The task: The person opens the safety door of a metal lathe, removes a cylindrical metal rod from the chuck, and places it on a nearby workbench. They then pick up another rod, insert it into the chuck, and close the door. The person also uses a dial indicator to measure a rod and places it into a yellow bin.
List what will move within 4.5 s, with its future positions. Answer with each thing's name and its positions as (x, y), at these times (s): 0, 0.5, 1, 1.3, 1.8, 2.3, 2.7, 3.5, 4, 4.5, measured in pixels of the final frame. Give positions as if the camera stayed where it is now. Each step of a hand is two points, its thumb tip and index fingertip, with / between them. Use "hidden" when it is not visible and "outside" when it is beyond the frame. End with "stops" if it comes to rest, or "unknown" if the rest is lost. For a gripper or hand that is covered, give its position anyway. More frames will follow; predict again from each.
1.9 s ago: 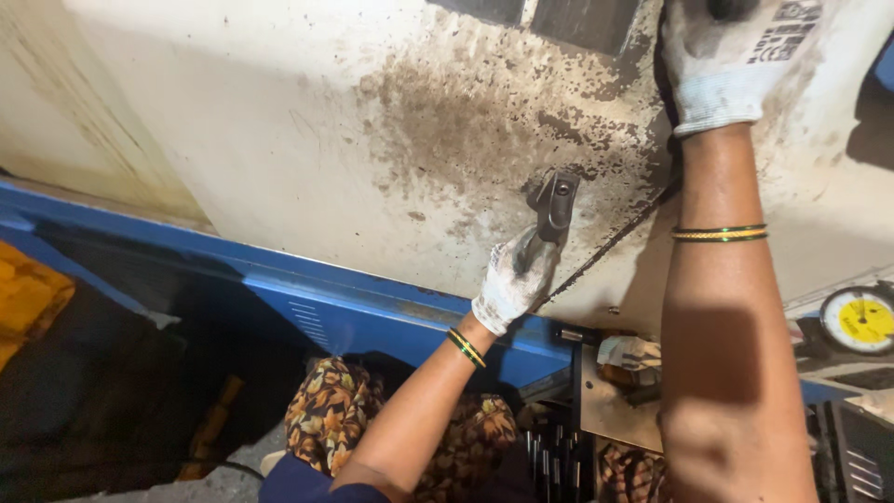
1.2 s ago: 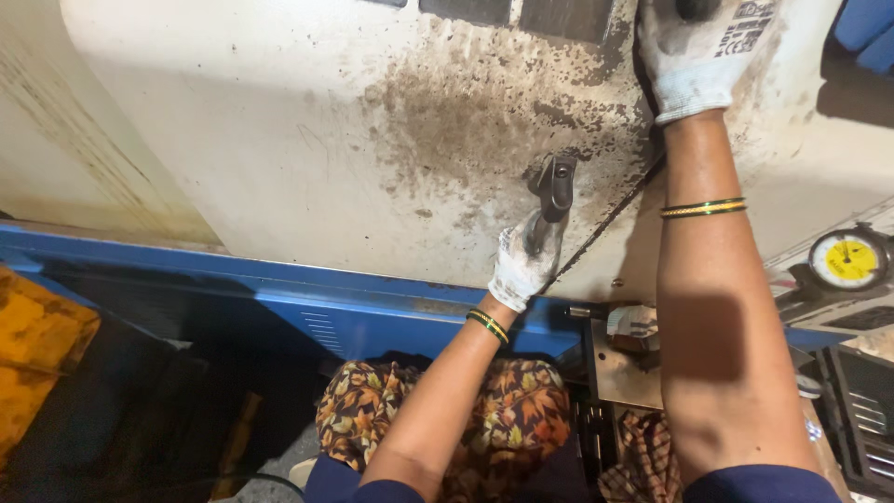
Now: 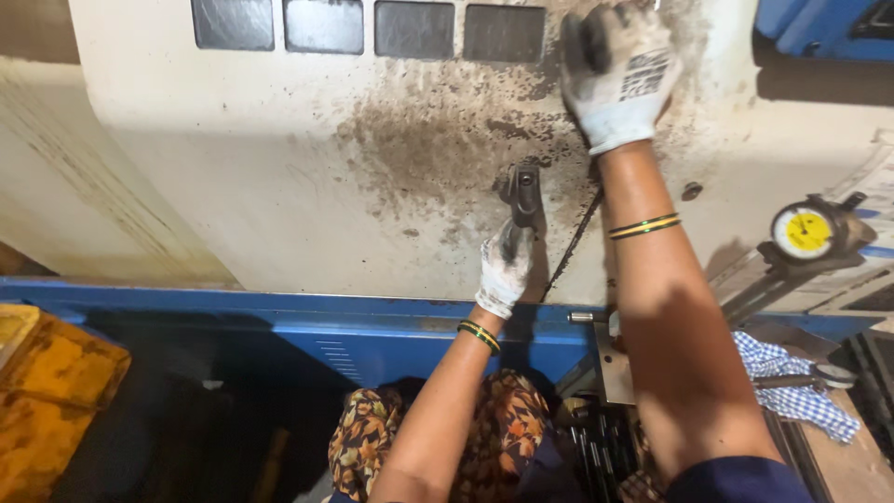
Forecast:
white sliding lathe door: (342, 126) (342, 126) (342, 126) (336, 143) (342, 137) (286, 132) (241, 130) (146, 115) (171, 142) (171, 142)
hollow metal rod: hidden hidden hidden hidden hidden hidden (443, 91) (443, 91) (452, 88) (482, 93)
left hand: (529, 231)/(529, 223) (538, 245)/(535, 235) (554, 257)/(533, 213) (540, 261)/(512, 212) (528, 253)/(526, 224) (456, 225)/(444, 221) (380, 220)/(371, 215) (267, 196)/(251, 202) (269, 200)/(255, 205) (273, 206)/(258, 205)
right hand: (570, 34)/(588, 40) (532, 150)/(540, 154) (491, 248)/(501, 238) (483, 256)/(493, 255) (528, 256)/(519, 247) (578, 256)/(554, 263) (532, 251)/(511, 259) (445, 94)/(446, 92) (460, 60)/(456, 68) (481, 66)/(478, 68)

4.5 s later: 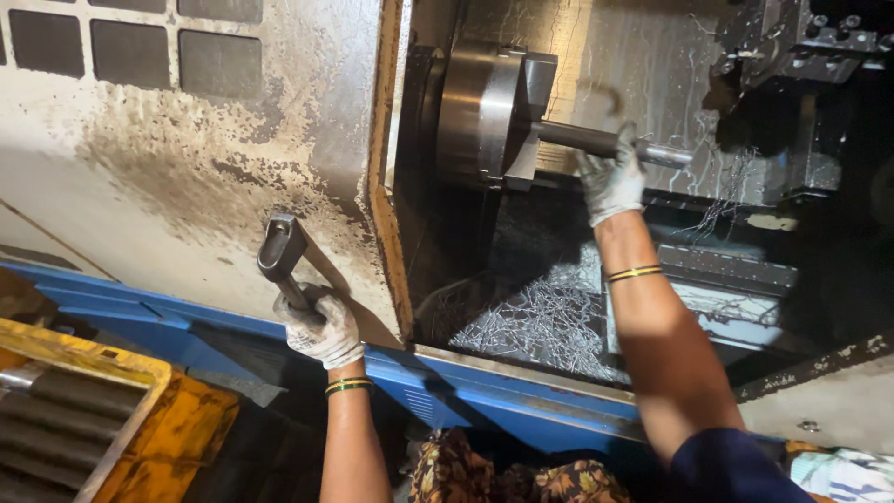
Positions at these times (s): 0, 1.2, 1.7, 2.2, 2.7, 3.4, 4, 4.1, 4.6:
hollow metal rod: (612, 144) (677, 407) (664, 467) (702, 418) (668, 441) outside outside outside outside
left hand: (315, 291)/(297, 287) (296, 342)/(228, 339) (475, 488)/(444, 445) outside outside outside outside outside outside
right hand: (637, 119)/(622, 116) (677, 458)/(688, 441) outside/(706, 499) outside/(783, 485) outside/(720, 471) outside outside outside outside

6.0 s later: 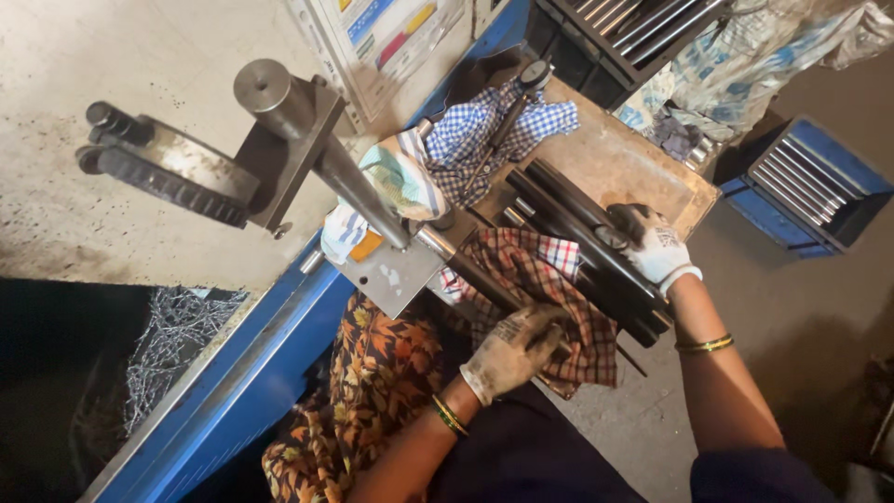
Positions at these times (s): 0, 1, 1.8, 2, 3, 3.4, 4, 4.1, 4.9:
hollow metal rod: (492, 291) (495, 295) (495, 288) (496, 291) (486, 318) stops
hollow metal rod: (594, 218) (622, 216) (646, 181) (637, 181) (632, 286) outside hidden outside outside
left hand: (547, 347)/(558, 328) (563, 340)/(570, 324) (590, 303)/(595, 282) (592, 299)/(598, 279) (576, 288)/(587, 252) (487, 399)/(485, 377) outside outside outside
right hand: (603, 233)/(612, 208) (593, 220)/(613, 181) (629, 201)/(649, 168) (630, 197)/(652, 172) (629, 295)/(645, 264) (576, 411)/(543, 340) (185, 499)/(165, 474) (116, 475)/(92, 467) (34, 394)/(17, 420)

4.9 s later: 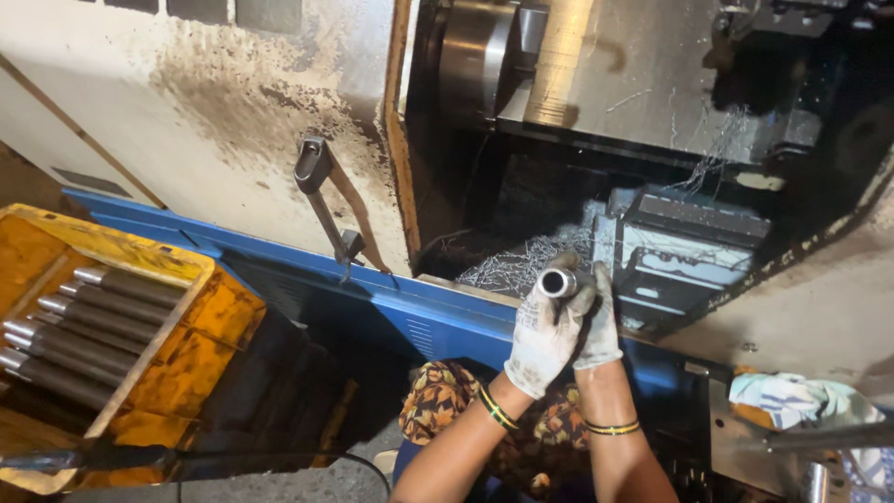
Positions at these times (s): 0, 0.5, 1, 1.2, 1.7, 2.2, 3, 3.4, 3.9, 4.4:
hollow metal rod: (564, 286) (568, 312) (583, 312) (583, 310) (633, 195) (620, 108) (579, 84) (571, 79) (554, 77) (551, 78)
left hand: (586, 296)/(572, 263) (600, 331)/(550, 279) (546, 330)/(525, 284) (530, 317)/(527, 283) (334, 159)/(296, 150) (293, 149)/(296, 145) (304, 141)/(304, 145) stops
right hand: (601, 266)/(570, 260) (604, 288)/(567, 288) (636, 299)/(620, 291) (637, 293)/(619, 286) (687, 202)/(658, 195) (660, 101)/(659, 97) (572, 72)/(571, 69) (571, 97)/(617, 77) (560, 76)/(581, 65) (567, 66)/(572, 70)

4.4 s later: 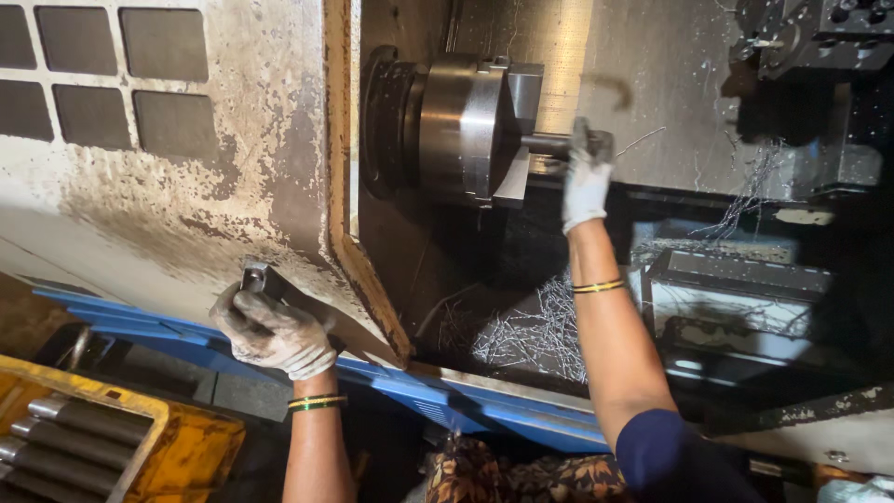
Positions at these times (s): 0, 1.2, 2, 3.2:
hollow metal rod: (562, 145) (558, 141) (533, 138) (536, 143)
right hand: (582, 131)/(587, 133) (590, 101)/(574, 97) (556, 107)/(543, 116) (556, 103)/(546, 119)

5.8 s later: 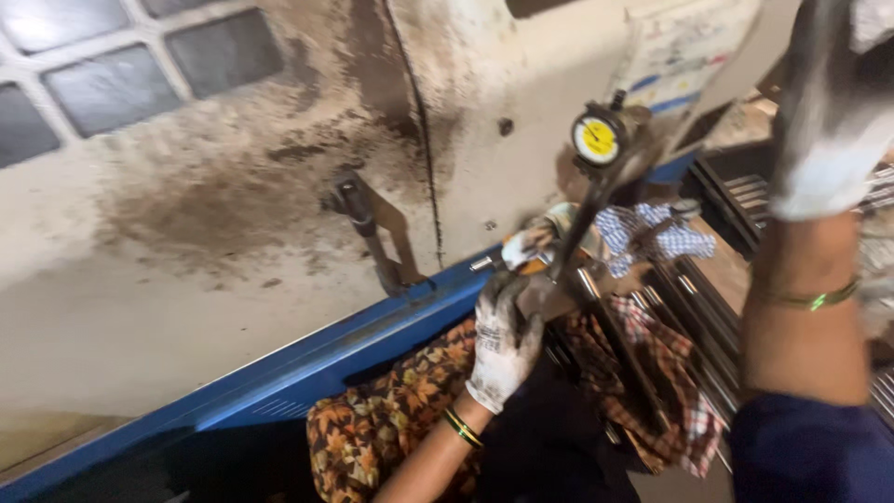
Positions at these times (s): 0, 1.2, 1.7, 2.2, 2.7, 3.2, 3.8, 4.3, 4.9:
hollow metal rod: (622, 349) (715, 319) (676, 317) (671, 323) (681, 296) (585, 266) (581, 273) (578, 261) (578, 252)
red and white checkered cloth: (650, 384) (650, 384) (634, 369) (625, 373) (619, 365) (635, 344) stops
left hand: (535, 313)/(521, 278) (580, 367)/(587, 351) (617, 371)/(610, 319) (611, 377)/(598, 335) (584, 341)/(580, 324) (536, 321)/(534, 289) (554, 315)/(543, 287) (554, 309)/(544, 286) (550, 305)/(542, 280)

